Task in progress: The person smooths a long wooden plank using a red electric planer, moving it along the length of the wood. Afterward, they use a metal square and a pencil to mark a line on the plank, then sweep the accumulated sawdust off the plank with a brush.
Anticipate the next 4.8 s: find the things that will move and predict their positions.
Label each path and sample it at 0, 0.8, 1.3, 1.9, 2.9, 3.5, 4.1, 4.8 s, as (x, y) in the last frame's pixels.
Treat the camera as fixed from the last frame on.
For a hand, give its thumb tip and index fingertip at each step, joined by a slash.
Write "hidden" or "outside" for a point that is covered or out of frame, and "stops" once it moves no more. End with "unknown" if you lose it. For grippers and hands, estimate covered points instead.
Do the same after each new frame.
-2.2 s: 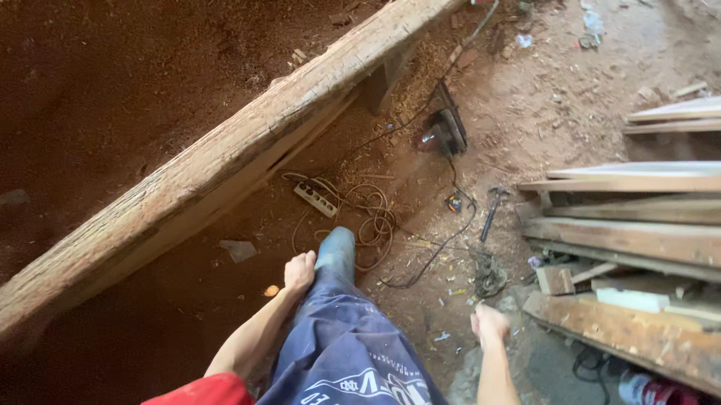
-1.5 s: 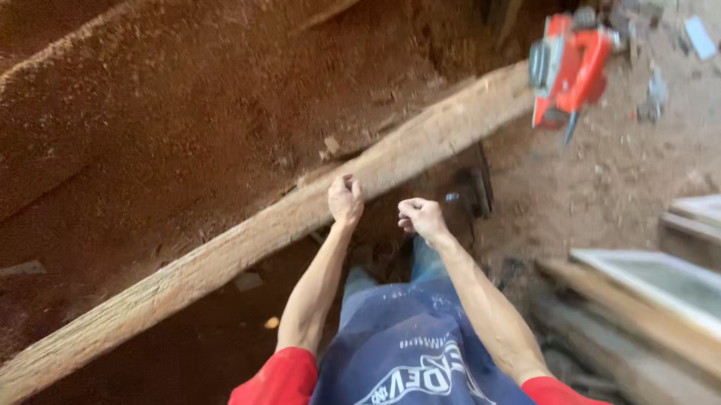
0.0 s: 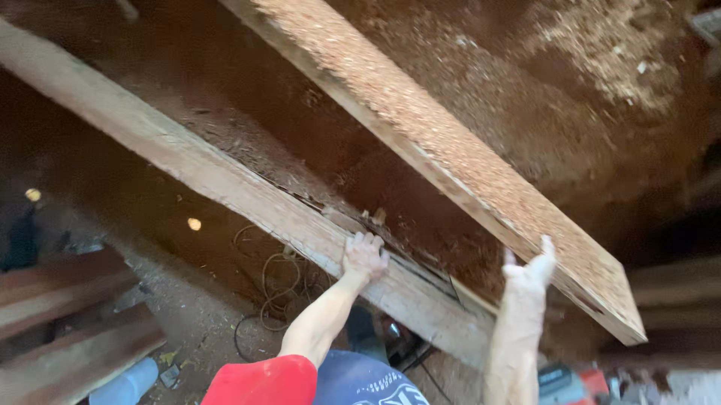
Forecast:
long wide wooden plank: (434, 146) (384, 153) (379, 159) (392, 142) (275, 262) (278, 287) (315, 264) (245, 308)
left hand: (386, 254)/(378, 246) (382, 245)/(376, 247) (383, 249)/(376, 249) (387, 254)/(379, 246) (330, 392)/(329, 377) outside outside/(369, 384) outside
right hand: (544, 237)/(545, 241) (537, 260)/(528, 258) (545, 269)/(537, 292) (509, 257)/(501, 277) (386, 381)/(378, 390) (401, 369)/(401, 364) (399, 376)/(383, 379) (356, 403)/(363, 393)

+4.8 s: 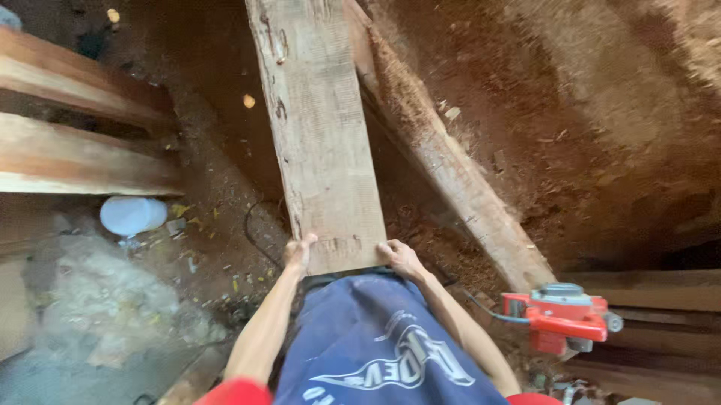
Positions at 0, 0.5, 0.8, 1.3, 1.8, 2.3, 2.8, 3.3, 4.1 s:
long wide wooden plank: (319, 124) (323, 145) (326, 158) (333, 175) (334, 217) (330, 187) (314, 98) (328, 118) (338, 153)
left hand: (316, 237)/(308, 243) (312, 236)/(305, 241) (307, 229)/(302, 238) (303, 212)/(288, 221) (307, 223)/(294, 213) (325, 250)/(289, 236) (307, 182)/(288, 195) (334, 189)/(325, 209) (351, 215)/(334, 234)
right hand: (383, 242)/(385, 246) (377, 245)/(379, 249) (378, 245)/(379, 251) (379, 244)/(381, 249) (371, 251)/(388, 241) (356, 240)/(383, 222) (369, 226)/(381, 230) (400, 217)/(414, 224) (433, 247)/(440, 253)

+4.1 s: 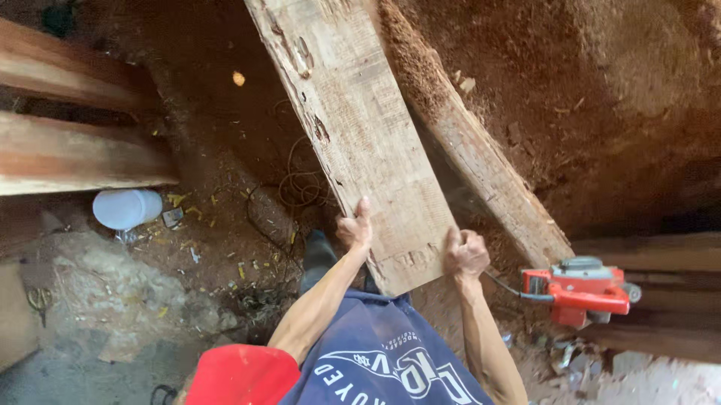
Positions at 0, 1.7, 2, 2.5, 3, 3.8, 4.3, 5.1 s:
long wide wooden plank: (349, 135) (381, 118) (371, 103) (381, 99) (403, 138) (436, 182) (462, 173) (483, 213)
red electric planer: (580, 290) (522, 230) (539, 224) (539, 220) (544, 232) (589, 273) (610, 277) (463, 177)
left hand: (367, 200)/(348, 219) (400, 199)/(388, 217) (410, 201)/(374, 206) (417, 208)/(385, 213) (428, 236)/(407, 239) (482, 280)/(457, 290) (477, 222)/(466, 229) (445, 248)/(469, 239)
right hand: (454, 228)/(460, 234) (549, 239)/(556, 240) (553, 238)/(568, 235) (548, 234)/(569, 227) (551, 245)/(556, 245) (636, 266)/(605, 261) (634, 286)/(623, 284) (472, 149)/(466, 143)

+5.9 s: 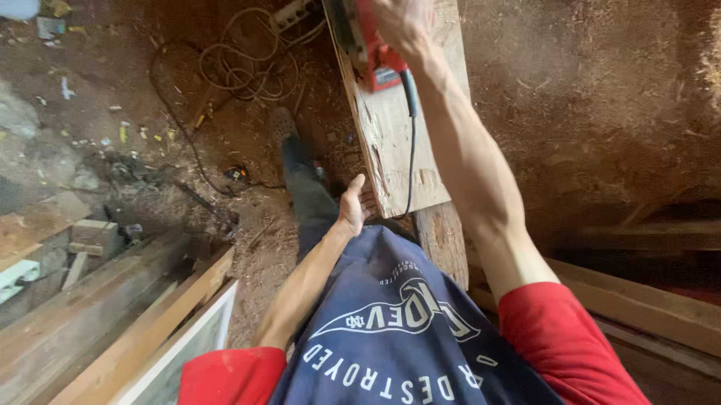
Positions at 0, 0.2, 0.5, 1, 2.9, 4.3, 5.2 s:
long wide wooden plank: (403, 124) (403, 145) (415, 94) (389, 37) (408, 52) (415, 132) (378, 121)
red electric planer: (374, 36) (407, 63) (465, 225) (446, 45) outside (461, 130) (437, 117)
left hand: (360, 176)/(379, 185) (365, 165)/(377, 165) (379, 73)/(347, 88) (380, 77)/(343, 91) (381, 67)/(333, 85) (341, 131)/(353, 124) (385, 236)/(383, 226)
right hand: (375, 15)/(377, 1) (420, 75)/(435, 34) (468, 256)/(484, 240) (451, 58)/(468, 41) outside (455, 135)/(459, 102) (433, 122)/(445, 94)

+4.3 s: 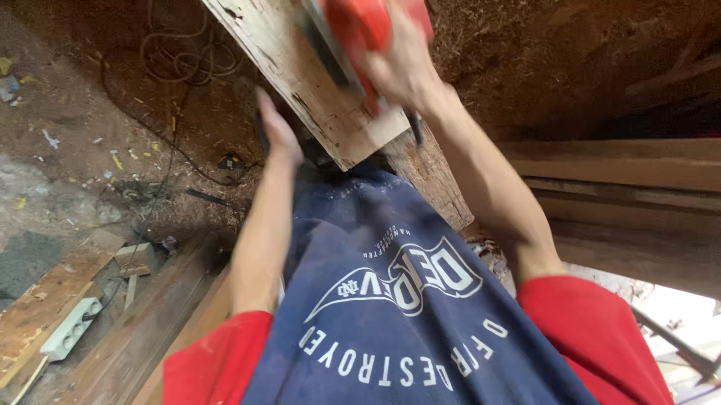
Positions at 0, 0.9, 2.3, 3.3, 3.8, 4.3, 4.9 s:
long wide wooden plank: (310, 68) (297, 61) (392, 42) (385, 39) outside outside outside
red electric planer: (366, 39) (332, 34) outside outside outside outside (284, 21)
left hand: (257, 93)/(278, 76) (371, 181)/(369, 171) (347, 155)/(328, 143) (350, 154)/(334, 146) (349, 154)/(334, 144) (348, 155)/(341, 149) (347, 155)/(337, 144)
right hand: (362, 50)/(344, 3) (330, 43)/outside outside outside outside outside outside/(292, 17)

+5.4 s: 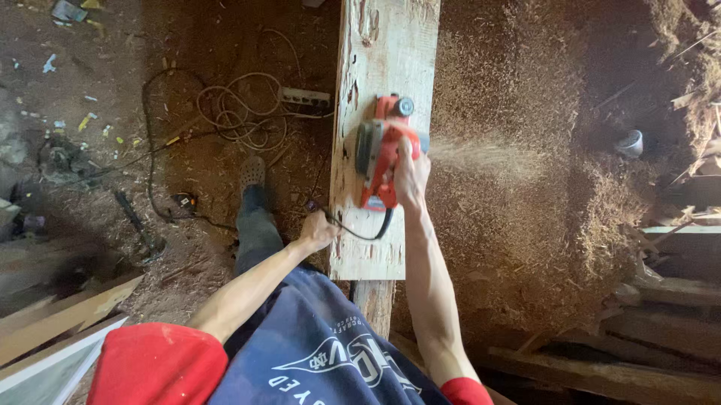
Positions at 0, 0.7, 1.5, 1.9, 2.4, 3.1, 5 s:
long wide wooden plank: (385, 84) (385, 103) (384, 89) (377, 81) (385, 82) (377, 101) (380, 131)
red electric planer: (389, 152) outside (434, 162) (448, 35) outside (425, 195) hidden
left hand: (343, 226)/(341, 218) (370, 176)/(339, 174) (364, 170)/(345, 164) (363, 182)/(341, 192) (370, 167)/(341, 160) (365, 173)/(346, 162) (359, 261)/(336, 252)
right hand: (406, 139)/(394, 158) outside (429, 169)/(435, 171) (455, 28)/(451, 27) outside (421, 215)/(435, 204) unknown

